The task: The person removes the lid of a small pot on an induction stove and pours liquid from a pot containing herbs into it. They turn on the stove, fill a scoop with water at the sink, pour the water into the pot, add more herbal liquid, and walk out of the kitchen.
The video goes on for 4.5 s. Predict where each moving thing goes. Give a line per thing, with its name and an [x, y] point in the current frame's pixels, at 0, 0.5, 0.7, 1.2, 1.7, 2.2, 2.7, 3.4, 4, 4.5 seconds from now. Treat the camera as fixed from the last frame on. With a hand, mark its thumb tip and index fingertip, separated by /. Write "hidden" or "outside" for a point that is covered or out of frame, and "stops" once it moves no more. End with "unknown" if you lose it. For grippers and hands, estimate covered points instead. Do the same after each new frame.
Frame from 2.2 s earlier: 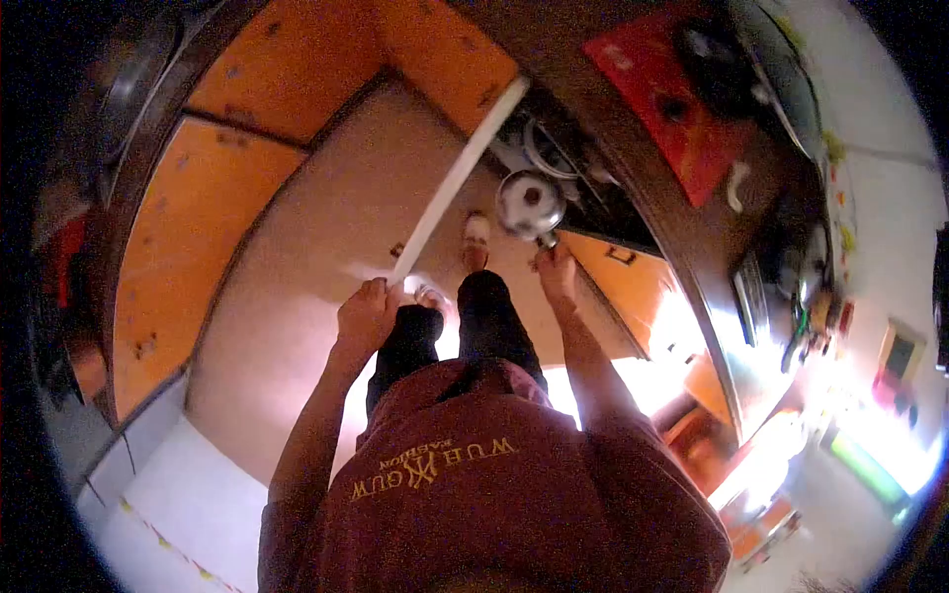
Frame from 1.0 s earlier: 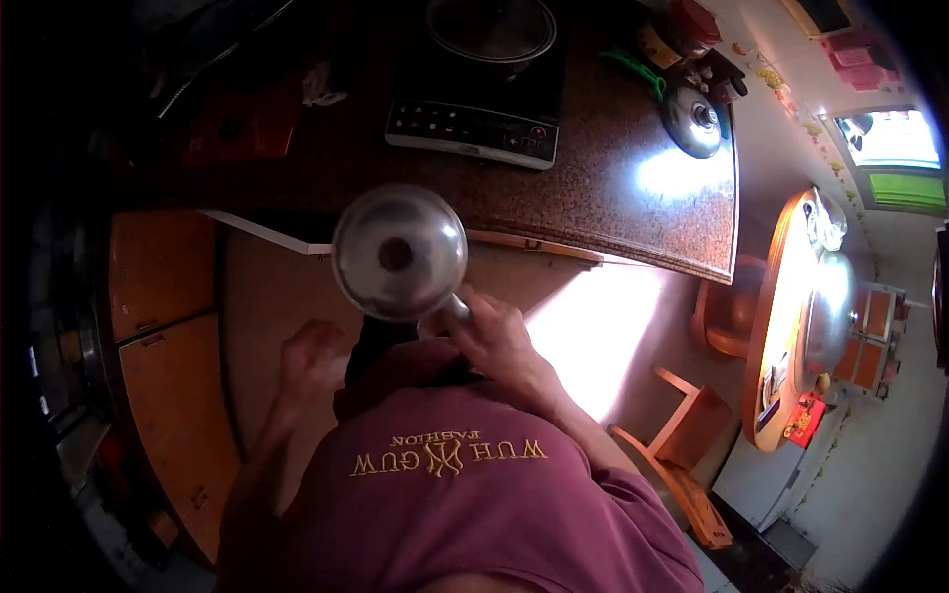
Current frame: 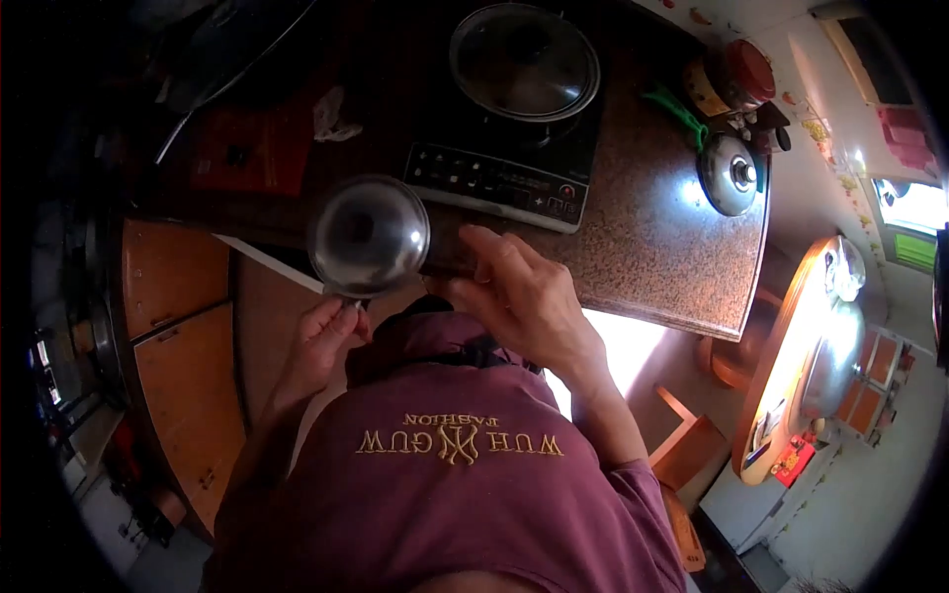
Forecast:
small steel mug-shaped pot: [369, 240] [563, 269] [581, 270] [582, 237] [595, 246] [580, 229] [572, 219] [572, 227] [576, 220] [574, 203]
small steel lid with black knob: [368, 234] [573, 268] [615, 271] [698, 265] [667, 268] [667, 265] [657, 265] [658, 261] stops
left hand: [348, 305]/[363, 322] [527, 320]/[522, 336] [548, 312]/[544, 328] [544, 275]/[528, 295] [562, 278]/[539, 284] [544, 255]/[528, 275] [537, 246]/[528, 264] [535, 253]/[544, 253] [493, 179]/[497, 171] [508, 121]/[515, 118]
right hand: [458, 293]/[470, 230] [587, 286]/[603, 259] [644, 284]/[661, 261] [714, 270]/[718, 266] [673, 271]/[685, 267] [674, 270]/[685, 265] [663, 268]/[676, 264] [671, 260]/[690, 251] [623, 226]/[623, 209] [622, 206]/[623, 188]

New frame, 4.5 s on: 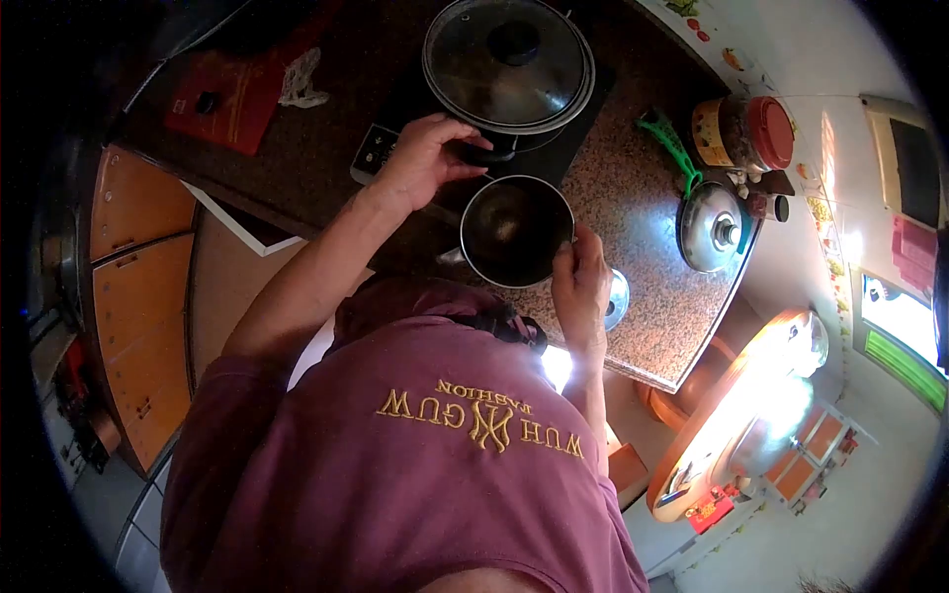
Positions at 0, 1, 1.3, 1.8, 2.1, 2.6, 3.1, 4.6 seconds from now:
large two-handled steel pot of herbs: [509, 73] [502, 64] [497, 65] [497, 66] [503, 65] [507, 66] [486, 67] [423, 93]
glass lid with black knob: [509, 61] [509, 61] [501, 59] [654, 60] [645, 65] [644, 166] [606, 177] [599, 179]
left hand: [464, 127]/[475, 124] [445, 118]/[459, 114] [445, 119]/[460, 113] [453, 128]/[465, 118] [451, 129]/[467, 121] [448, 125]/[467, 113] [418, 129]/[439, 112] [318, 185]/[345, 144]
right hand: [568, 248]/[575, 228] [498, 44]/[527, 18] [501, 37]/[527, 14] [673, 41]/[637, 34] [670, 60]/[644, 51] [657, 166]/[678, 160] [613, 176]/[635, 171] [610, 243]/[617, 230]

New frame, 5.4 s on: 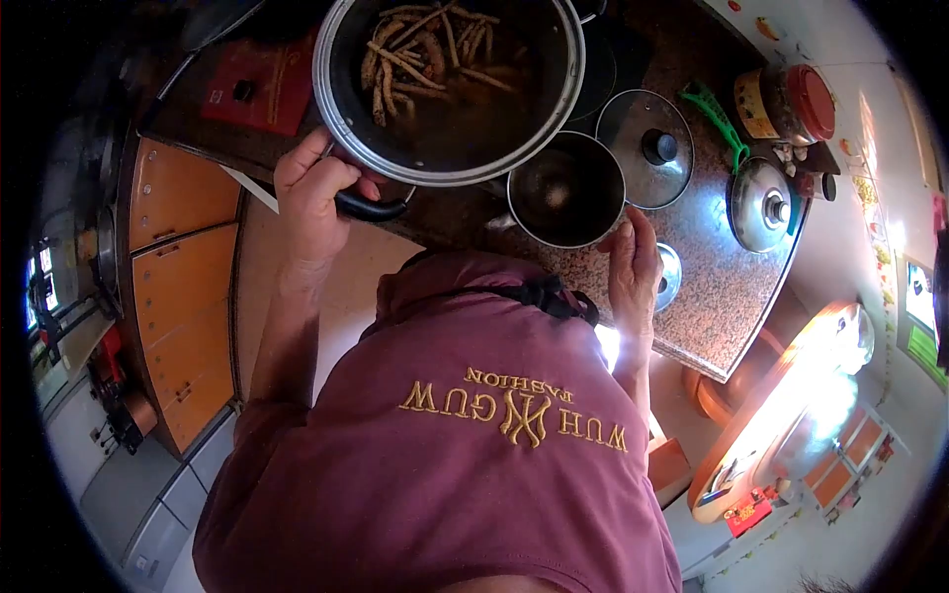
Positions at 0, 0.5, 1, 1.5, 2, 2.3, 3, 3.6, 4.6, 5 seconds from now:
large two-handled steel pot of herbs: [449, 68] [446, 75] [455, 73] [467, 76] [466, 82] [467, 89] [475, 105] [475, 108] [477, 116] [479, 117]
left hand: [343, 166]/[371, 132] [341, 172]/[369, 136] [350, 172]/[378, 142] [361, 172]/[388, 144] [365, 180]/[390, 151] [370, 187]/[394, 162] [378, 202]/[399, 185] [381, 209]/[399, 194] [387, 219]/[405, 200] [389, 219]/[408, 203]

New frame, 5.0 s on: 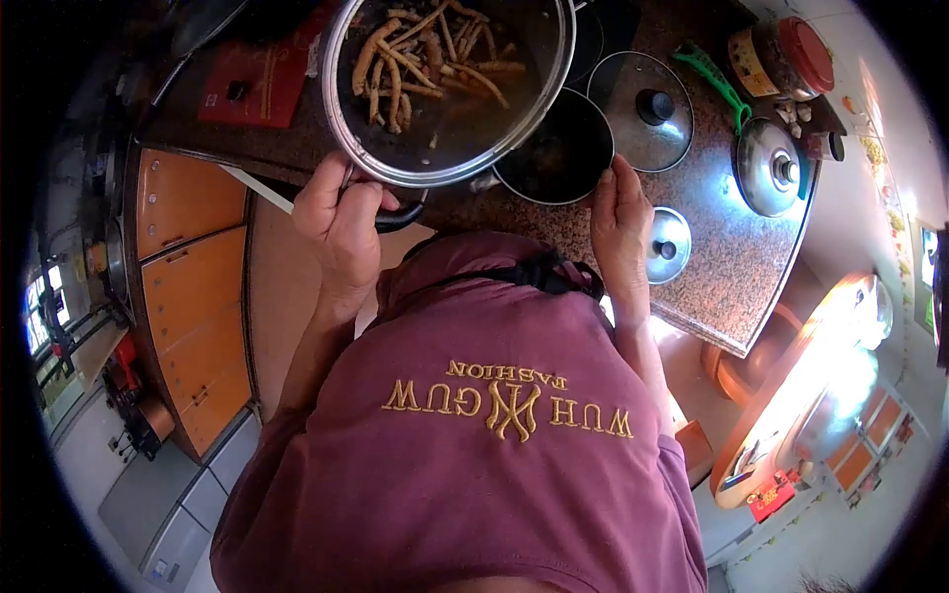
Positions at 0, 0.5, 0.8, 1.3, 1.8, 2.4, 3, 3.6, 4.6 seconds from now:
large two-handled steel pot of herbs: [448, 71] [451, 73] [453, 74] [454, 76] [456, 77] [459, 79] [464, 79] stops
left hand: [365, 179]/[382, 162] [366, 183]/[385, 165] [369, 188]/[390, 165] [372, 194]/[390, 172] [373, 196]/[391, 179] [376, 197]/[395, 179] [378, 201]/[397, 177] [383, 203]/[395, 178] [389, 205]/[396, 184]

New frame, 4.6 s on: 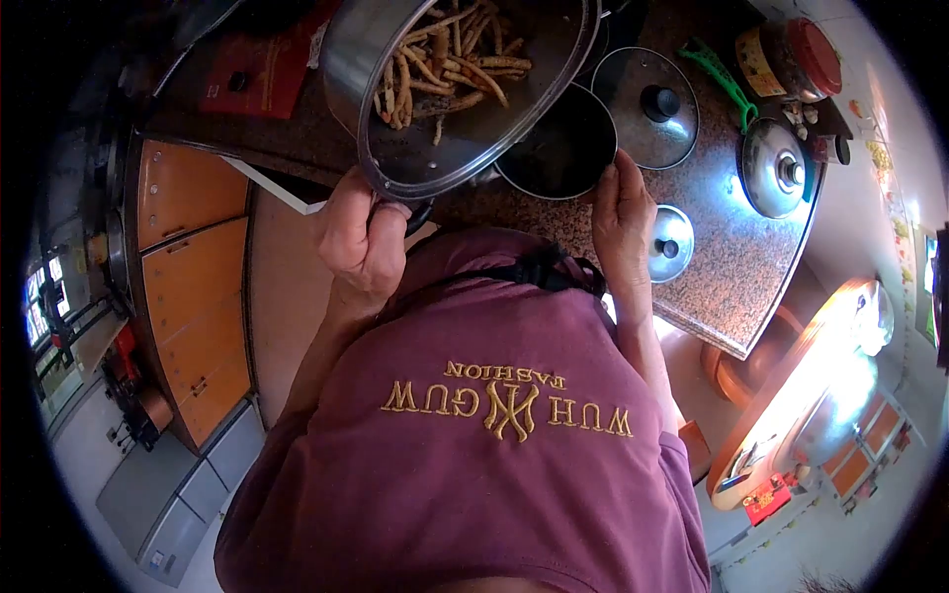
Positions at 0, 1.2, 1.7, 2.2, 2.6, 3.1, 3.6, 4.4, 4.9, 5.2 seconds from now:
small steel mug-shaped pot: [558, 142] [558, 143] [557, 142] [555, 139] [553, 138] [537, 106] [530, 8] outside stops
large two-handled steel pot of herbs: [470, 73] [470, 76] [467, 76] [412, 74] [311, 102] [298, 109] [306, 95] [319, 92] stops
left hand: [387, 196]/[394, 175] [387, 204]/[392, 178] [385, 203]/[394, 182] [344, 178]/[356, 156] [280, 195]/[285, 180] [277, 192]/[279, 182] [281, 176]/[281, 167] [277, 164]/[282, 154] [272, 159]/[286, 154] [264, 155]/[283, 159]
right hand: [607, 172]/[610, 150] [606, 174]/[610, 150] [605, 172]/[610, 149] [609, 169]/[613, 150] [606, 167]/[607, 151] [589, 129]/[589, 123] [575, 21]/[576, 25] [552, 140]/[566, 126] [524, 170]/[535, 166] [529, 162]/[539, 164]

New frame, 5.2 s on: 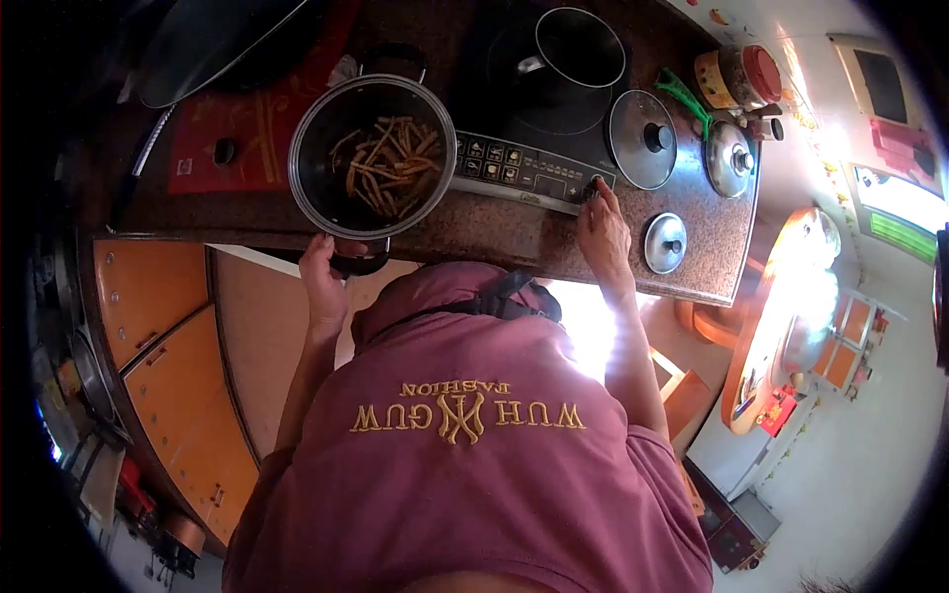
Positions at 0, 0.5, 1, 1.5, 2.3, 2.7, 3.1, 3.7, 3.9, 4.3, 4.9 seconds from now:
left hand: [324, 236]/[346, 238] [327, 249]/[347, 255] [330, 251]/[349, 257] [329, 251]/[347, 258] [331, 265]/[354, 280] [341, 273]/[359, 290] [350, 284]/[363, 298] [400, 299]/[409, 307] [444, 313]/[450, 323] [493, 346]/[495, 354] [410, 442]/[414, 441]
right hand: [588, 208]/[592, 207] [584, 207]/[590, 212] [582, 209]/[588, 212] [580, 209]/[586, 212] [675, 242]/[698, 238] [670, 213]/[695, 206] [640, 200]/[654, 183] [637, 216]/[642, 199] [633, 233]/[634, 216] [592, 284]/[586, 274] [442, 363]/[436, 355]

